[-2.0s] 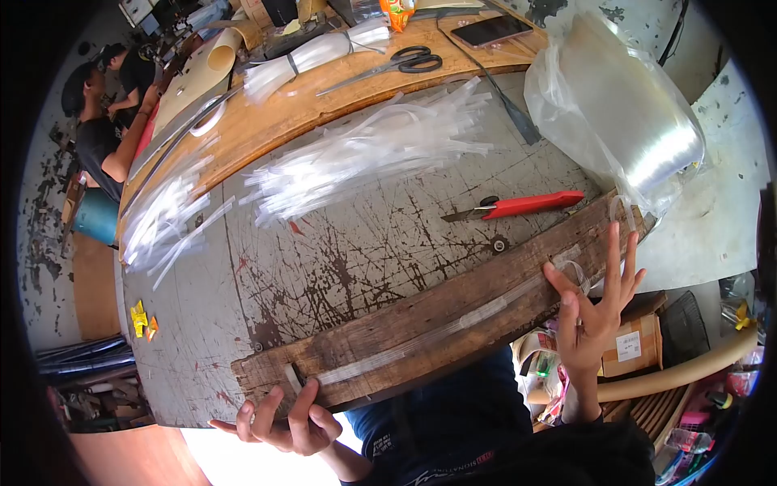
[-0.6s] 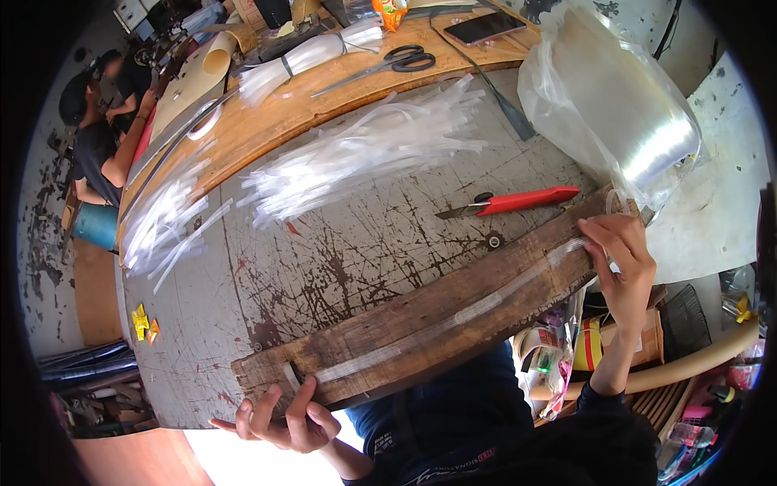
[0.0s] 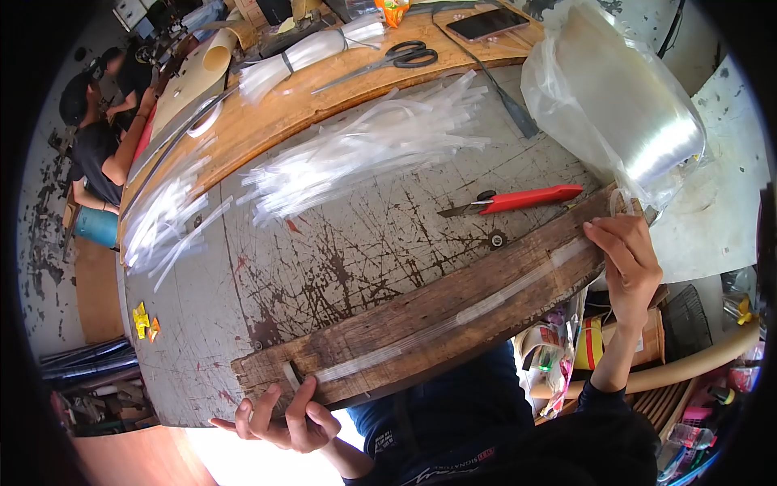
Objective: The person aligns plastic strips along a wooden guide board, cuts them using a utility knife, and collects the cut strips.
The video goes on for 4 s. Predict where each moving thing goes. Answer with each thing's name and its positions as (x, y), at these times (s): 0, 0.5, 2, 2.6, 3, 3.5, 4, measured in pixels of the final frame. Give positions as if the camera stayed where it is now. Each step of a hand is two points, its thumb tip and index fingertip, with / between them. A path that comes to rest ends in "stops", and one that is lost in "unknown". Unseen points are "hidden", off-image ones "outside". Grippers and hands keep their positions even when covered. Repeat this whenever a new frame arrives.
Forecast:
bunch of clear plastic strips: (437, 328) (439, 328) (403, 347) (429, 333) (431, 333) (424, 339) (394, 350)
left hand: (300, 407)/(306, 389) (302, 407)/(307, 388) (318, 401)/(318, 389) (269, 437)/(261, 388) (249, 437)/(250, 392) (245, 433)/(252, 390) (250, 433)/(260, 396)
right hand: (601, 254)/(597, 228) (593, 263)/(591, 230) (434, 373)/(410, 333) (356, 398)/(338, 367) (558, 287)/(530, 270) (605, 273)/(580, 234) (426, 369)/(394, 335)

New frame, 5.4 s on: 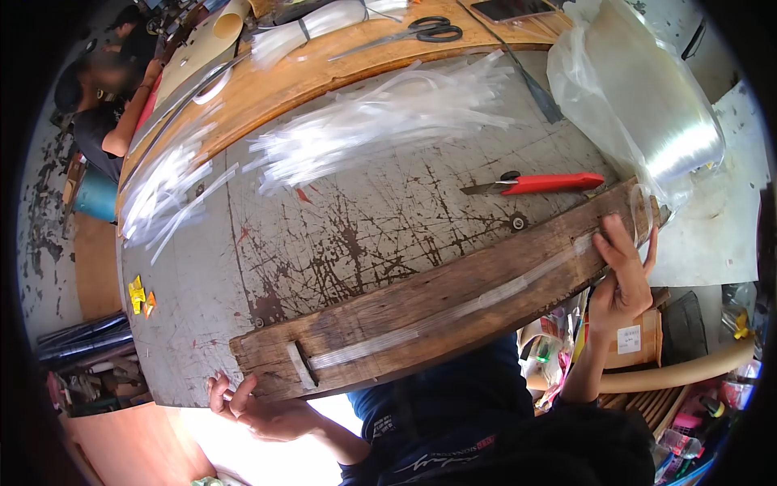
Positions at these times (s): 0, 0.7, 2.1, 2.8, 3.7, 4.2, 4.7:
red utility knife: (538, 183) (538, 183) (598, 304) (593, 309) (585, 327) (580, 317) (618, 287)
bunch of clear plastic strips: (443, 320) (431, 321) (438, 317) (435, 324) (445, 336) (440, 334) (436, 318)
left hand: (239, 424)/(247, 378) (237, 419)/(248, 378) (567, 321)/(567, 279) (549, 280)/(562, 257) (556, 272)/(568, 253) (565, 277)/(564, 254) (557, 294)/(571, 270)
right hand: (609, 270)/(593, 239) (576, 190)/(563, 165) (596, 335)/(605, 299) (593, 334)/(605, 296) (590, 341)/(604, 323) (582, 319)/(599, 314) (589, 288)/(607, 277)

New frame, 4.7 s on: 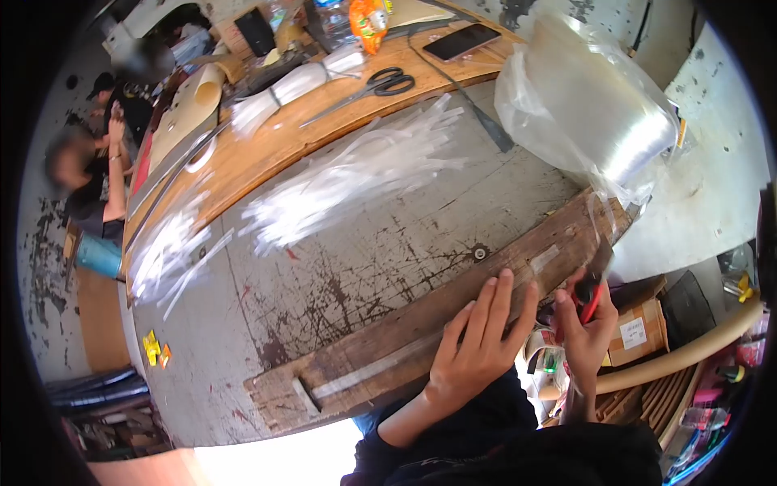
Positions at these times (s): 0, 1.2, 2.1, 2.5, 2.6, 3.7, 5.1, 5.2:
red utility knife: (590, 292) (590, 334) (516, 127) (501, 212) (505, 210) (509, 218) stops
bunch of clear plastic strips: (419, 346) (392, 352) (345, 183) hidden hidden hidden hidden hidden
left hand: (518, 311)/(526, 288) (454, 366)/(444, 350) (236, 288)/(225, 262) (241, 384)/(227, 362) (226, 395)/(217, 372) (223, 404)/(230, 391) stops
right hand: (553, 299)/(570, 286) (543, 330)/(551, 327) (475, 106)/(472, 110) (512, 227)/(492, 205) (515, 224)/(497, 204) (587, 281)/(583, 279) (556, 275)/(556, 265) (549, 285)/(547, 281)

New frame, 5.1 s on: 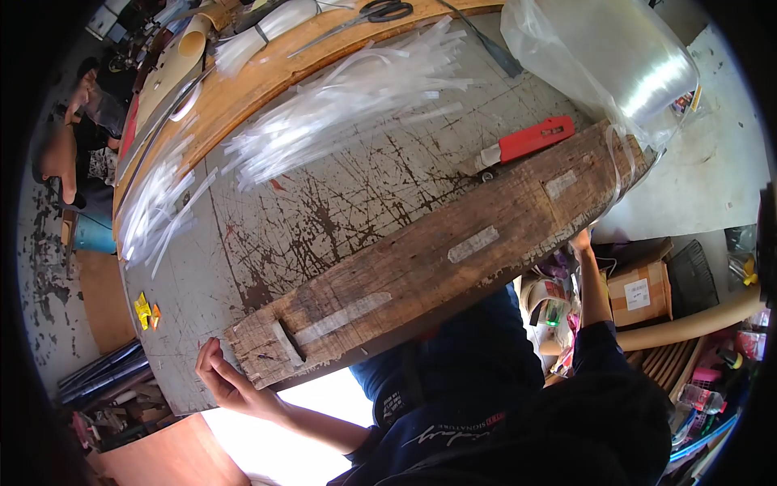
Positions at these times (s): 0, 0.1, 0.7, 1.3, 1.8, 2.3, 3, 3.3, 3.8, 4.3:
long bunch of clear plastic strips: (578, 249) (573, 250) (588, 305) (606, 344) (552, 405) (534, 416) (490, 373) (452, 374) (360, 382) (362, 372)
left hand: (207, 360)/(217, 344) (207, 361)/(217, 345) (230, 446)/(213, 435) (504, 339)/(498, 331) (297, 412)/(299, 413) (240, 444)/(236, 447) (256, 452)/(246, 452) (289, 444)/(267, 433) (422, 325)/(417, 309) (425, 322)/(417, 303)
right hand: (564, 222)/(564, 212) (556, 232)/(554, 228) (625, 252)/(611, 259) (748, 310)/(748, 309) (732, 288)/(731, 285) (703, 267)/(700, 262) (586, 285)/(600, 293) (485, 293)/(481, 284) (460, 317)/(451, 304) (469, 295)/(464, 276)

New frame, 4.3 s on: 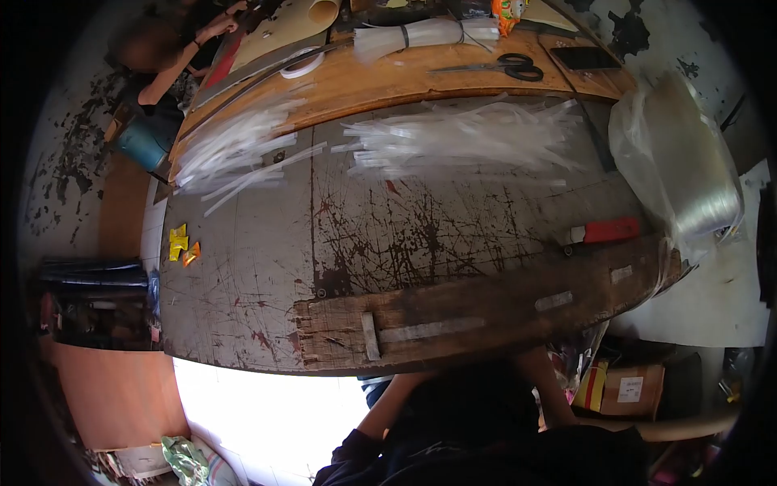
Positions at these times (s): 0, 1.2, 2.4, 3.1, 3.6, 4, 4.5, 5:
long bunch of clear plastic strips: (379, 382) (492, 379) (426, 369) (508, 361) (481, 426) (512, 404) (513, 389) (496, 431)
left hand: (452, 354)/(452, 336) (457, 370)/(454, 349) (399, 363)/(400, 361) (458, 394)/(473, 356) (456, 423)/(473, 411) (399, 425)/(408, 415) (465, 435)/(488, 405) (432, 447)/(435, 440)
right hand: (501, 343)/(502, 325) (548, 382)/(547, 381) (532, 339)/(535, 336) (499, 417)/(482, 409) (505, 463)/(505, 448) (661, 374)/(650, 373) (535, 440)/(538, 430) (574, 434)/(587, 419)

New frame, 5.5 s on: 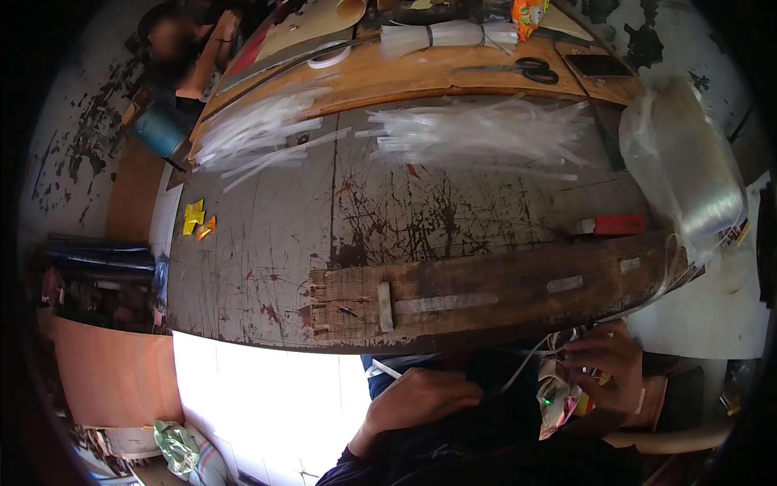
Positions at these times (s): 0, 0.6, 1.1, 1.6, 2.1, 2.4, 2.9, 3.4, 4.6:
long bunch of clear plastic strips: (520, 369) (497, 383) (473, 376) (441, 362) (419, 307) (419, 306) (418, 306) (423, 305) (535, 290)
left hand: (472, 402)/(473, 394) (448, 393)/(444, 386) (468, 398)/(466, 387) (436, 378)/(423, 365) (379, 339)/(369, 327) (380, 335)/(374, 324) (380, 338)/(378, 327) (408, 312)/(424, 341) (406, 323)/(394, 319)
right hand: (571, 380)/(573, 356) (554, 379)/(549, 368) (474, 410)/(461, 360) (461, 380)/(454, 359) (434, 311)/(439, 305) (432, 307)/(439, 304) (432, 304)/(441, 302) (429, 307)/(444, 301) (646, 264)/(660, 267)

